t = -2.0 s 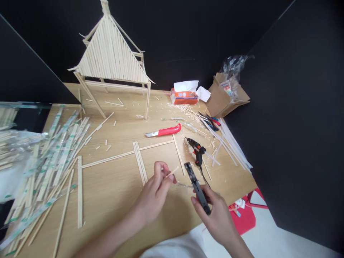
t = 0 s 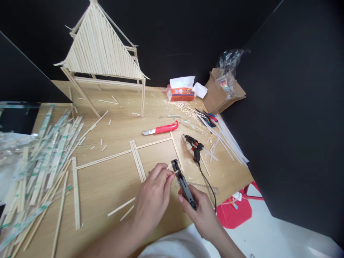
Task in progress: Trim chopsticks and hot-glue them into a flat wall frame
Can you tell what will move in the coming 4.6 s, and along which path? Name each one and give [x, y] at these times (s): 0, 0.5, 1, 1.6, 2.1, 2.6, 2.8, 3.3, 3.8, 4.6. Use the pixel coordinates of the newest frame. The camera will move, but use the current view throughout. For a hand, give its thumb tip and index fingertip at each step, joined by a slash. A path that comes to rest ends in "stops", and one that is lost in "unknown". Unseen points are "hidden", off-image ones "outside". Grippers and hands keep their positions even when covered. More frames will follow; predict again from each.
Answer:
black cutting shears: [185, 189] [185, 189] [184, 189] [189, 183] [220, 174] [215, 166] stops
pair of wooden chopsticks: [144, 194] [142, 195] [142, 196] [143, 192] [119, 179] [123, 163] [130, 167] [87, 158] [87, 157] [103, 151]
left hand: [170, 176]/[173, 177] [170, 176]/[173, 179] [170, 176]/[173, 178] [170, 173]/[173, 177] [120, 143]/[126, 148] [99, 139]/[101, 142] [106, 148]/[112, 151] [47, 165]/[49, 157] [68, 170]/[76, 158] [70, 165]/[81, 158]
right hand: [180, 196]/[180, 197] [181, 197]/[181, 200] [181, 194]/[186, 204] [185, 189]/[189, 196] [213, 176]/[225, 170] [213, 172]/[213, 162] [150, 175]/[146, 165] [108, 155]/[111, 157] [104, 154]/[104, 155] [135, 143]/[132, 144]

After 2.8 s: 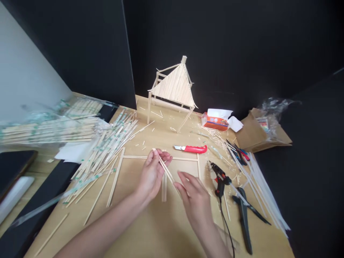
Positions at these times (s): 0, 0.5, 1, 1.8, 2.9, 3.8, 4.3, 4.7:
pair of wooden chopsticks: [167, 171] [136, 151] [133, 150] [144, 150] stops
left hand: [158, 149]/[160, 153] [118, 147]/[119, 141] [121, 155]/[127, 148] [122, 152]/[128, 150] [123, 152]/[128, 149] [123, 152]/[128, 147] [122, 150]/[125, 143] [122, 151]/[125, 143]
right hand: [180, 186]/[177, 175] [148, 154]/[148, 157] [145, 152]/[143, 153] [168, 152]/[165, 152] [163, 151]/[161, 152] [164, 149]/[161, 148] stops

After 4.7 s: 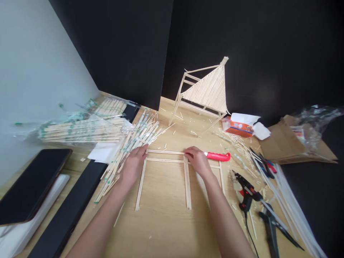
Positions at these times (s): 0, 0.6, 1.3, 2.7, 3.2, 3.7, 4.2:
left hand: [146, 154]/[149, 145] [147, 154]/[150, 150] [147, 154]/[149, 150] [146, 153]/[148, 144] [145, 153]/[148, 145] [146, 152]/[149, 151] [147, 153]/[150, 153]

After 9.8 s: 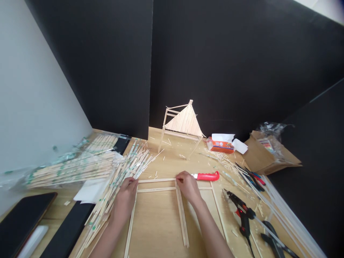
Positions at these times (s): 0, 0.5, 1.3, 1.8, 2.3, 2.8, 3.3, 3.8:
right hand: [180, 180]/[175, 181] [179, 180]/[175, 181] [179, 180]/[175, 181] [180, 180]/[175, 181] [180, 180]/[175, 181] [180, 180]/[175, 181] [179, 180]/[174, 180] [207, 146]/[204, 142]

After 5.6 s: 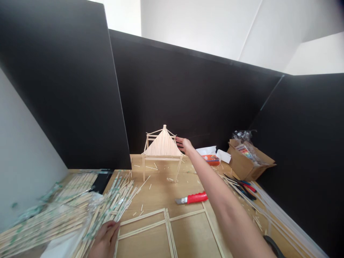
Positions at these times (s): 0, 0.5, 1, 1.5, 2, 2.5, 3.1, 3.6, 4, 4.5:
left hand: [120, 224]/[122, 220] [120, 226]/[121, 228] unknown

